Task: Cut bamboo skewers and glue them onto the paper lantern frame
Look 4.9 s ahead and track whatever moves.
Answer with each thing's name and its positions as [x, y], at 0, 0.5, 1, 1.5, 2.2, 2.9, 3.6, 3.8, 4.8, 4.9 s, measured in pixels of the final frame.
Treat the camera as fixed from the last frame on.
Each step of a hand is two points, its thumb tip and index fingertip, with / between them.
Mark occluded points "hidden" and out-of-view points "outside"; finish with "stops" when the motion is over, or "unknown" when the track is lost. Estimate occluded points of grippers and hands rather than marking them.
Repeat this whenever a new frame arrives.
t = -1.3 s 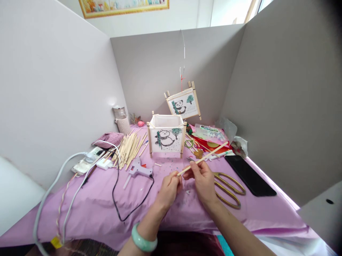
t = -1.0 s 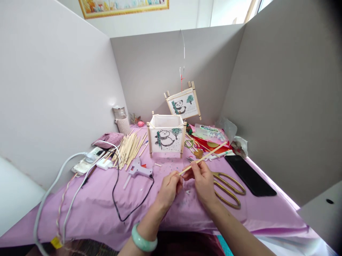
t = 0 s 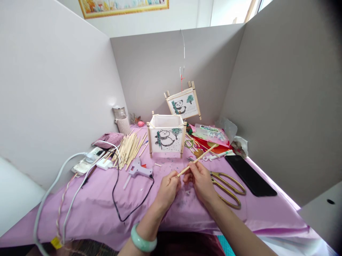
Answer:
bamboo skewer: [197, 161] [194, 162] [201, 161] [210, 164] [204, 160] stops
left hand: [177, 178]/[177, 184] [178, 178]/[179, 185] [180, 176]/[182, 182] [180, 177]/[182, 185] [180, 178]/[182, 186] [184, 176]/[186, 181] [183, 176]/[185, 182] [182, 175]/[185, 181] [179, 176]/[180, 182] [179, 175]/[180, 182]

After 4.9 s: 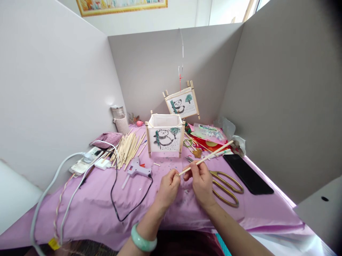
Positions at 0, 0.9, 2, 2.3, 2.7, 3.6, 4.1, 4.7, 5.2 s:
bamboo skewer: [204, 159] [200, 160] [197, 162] [197, 162] [197, 161] [205, 160] [203, 159] [196, 98] [163, 104]
left hand: [177, 175]/[178, 181] [182, 175]/[185, 184] [185, 181]/[188, 189] [186, 182]/[187, 189] [183, 183]/[183, 189] [187, 191]/[189, 194] [150, 183]/[151, 186] [104, 166]/[106, 160] [138, 115]/[138, 121]
right hand: [192, 163]/[190, 167] [192, 160]/[193, 170] [190, 161]/[192, 173] [191, 161]/[192, 173] [189, 161]/[191, 173] [200, 159]/[196, 172] [197, 161]/[193, 172] [187, 109]/[182, 114] [162, 109]/[165, 110]

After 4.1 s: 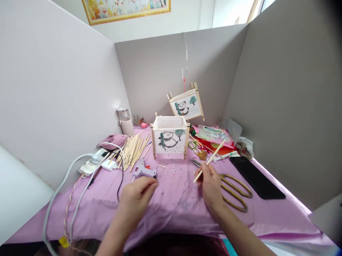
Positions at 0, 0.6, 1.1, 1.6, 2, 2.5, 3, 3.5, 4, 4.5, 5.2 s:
bamboo skewer: [209, 161] [202, 100] [168, 106] [169, 117] [169, 120] [168, 114] [176, 116] [174, 117] [173, 120] stops
left hand: [156, 185]/[158, 188] [112, 167]/[114, 161] [143, 117]/[143, 123] [152, 112]/[152, 112] [154, 113]/[154, 112] [154, 113]/[157, 113] stops
right hand: [203, 163]/[199, 174] [192, 112]/[188, 116] [167, 111]/[170, 112] [170, 123]/[174, 119] [171, 124]/[172, 117] [169, 117]/[173, 118] [174, 117]/[177, 120] [172, 118]/[176, 121] [172, 121]/[176, 123] stops

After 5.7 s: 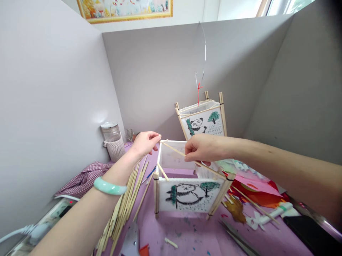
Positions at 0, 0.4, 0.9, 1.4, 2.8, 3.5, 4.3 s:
bamboo skewer: [192, 159] [193, 159] [192, 159] [192, 159] [182, 133] [187, 154] [189, 158]
right hand: [189, 159]/[193, 163] [190, 159]/[195, 163] [190, 159]/[194, 162] [189, 160]/[193, 162] [184, 140]/[187, 143] [190, 156]/[193, 160] [190, 158]/[194, 162]

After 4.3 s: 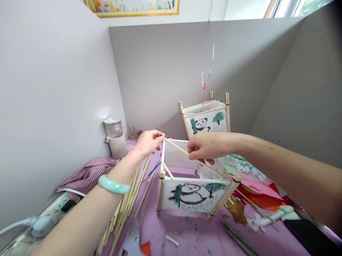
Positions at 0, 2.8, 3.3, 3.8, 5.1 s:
bamboo skewer: [194, 157] outside outside outside hidden
gold-handled scissors: [242, 241] [242, 241] [242, 241] [242, 241] [267, 240]
left hand: [165, 138]/[166, 138] outside outside/[236, 252] outside unknown

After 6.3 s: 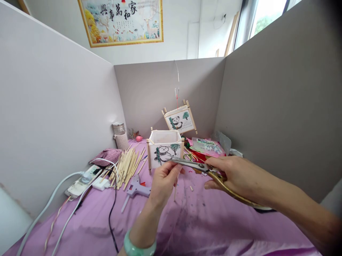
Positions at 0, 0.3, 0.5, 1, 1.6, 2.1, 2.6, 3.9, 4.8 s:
bamboo skewer: [175, 182] [175, 181] [173, 180] [160, 173] [165, 177] [150, 185] [147, 192] [149, 188] [150, 195]
gold-handled scissors: [216, 176] [211, 173] [212, 170] [206, 185] [204, 183] [200, 195] [199, 198] [192, 201] [192, 203]
left hand: [181, 164]/[184, 168] [178, 163]/[182, 163] [174, 162]/[178, 164] [145, 160]/[147, 162] [151, 166]/[151, 168] [167, 174]/[170, 167] [170, 177]/[175, 169] [168, 178]/[173, 174] [171, 183]/[176, 182]
right hand: [205, 184]/[215, 177] [201, 180]/[208, 175] [201, 176]/[207, 174] [197, 185]/[193, 179] [192, 187]/[189, 180] [192, 201]/[191, 195] [191, 206]/[193, 205] [181, 205]/[185, 199] [182, 209]/[187, 203]

